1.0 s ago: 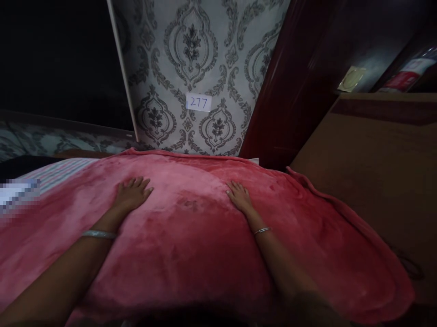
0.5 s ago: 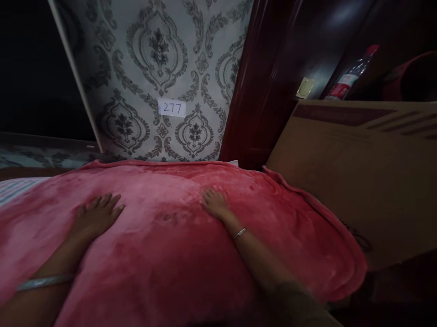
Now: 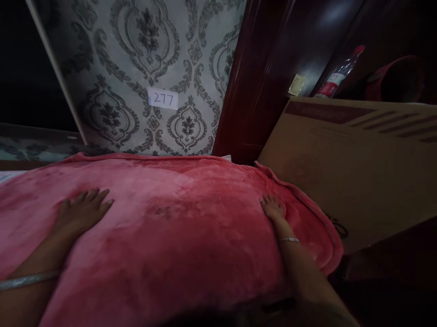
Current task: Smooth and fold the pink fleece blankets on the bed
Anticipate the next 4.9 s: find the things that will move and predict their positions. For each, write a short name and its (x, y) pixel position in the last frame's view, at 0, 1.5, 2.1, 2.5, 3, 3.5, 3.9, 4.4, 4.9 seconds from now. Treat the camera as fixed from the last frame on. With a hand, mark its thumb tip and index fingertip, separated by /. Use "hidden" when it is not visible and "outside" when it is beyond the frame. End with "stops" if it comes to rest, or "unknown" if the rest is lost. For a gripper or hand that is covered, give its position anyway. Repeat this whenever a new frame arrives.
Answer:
right hand: (261, 199)/(263, 195) (246, 207)/(247, 198) (217, 204)/(215, 197) (217, 205)/(216, 197) (217, 205)/(216, 197) (215, 203)/(213, 196) stops

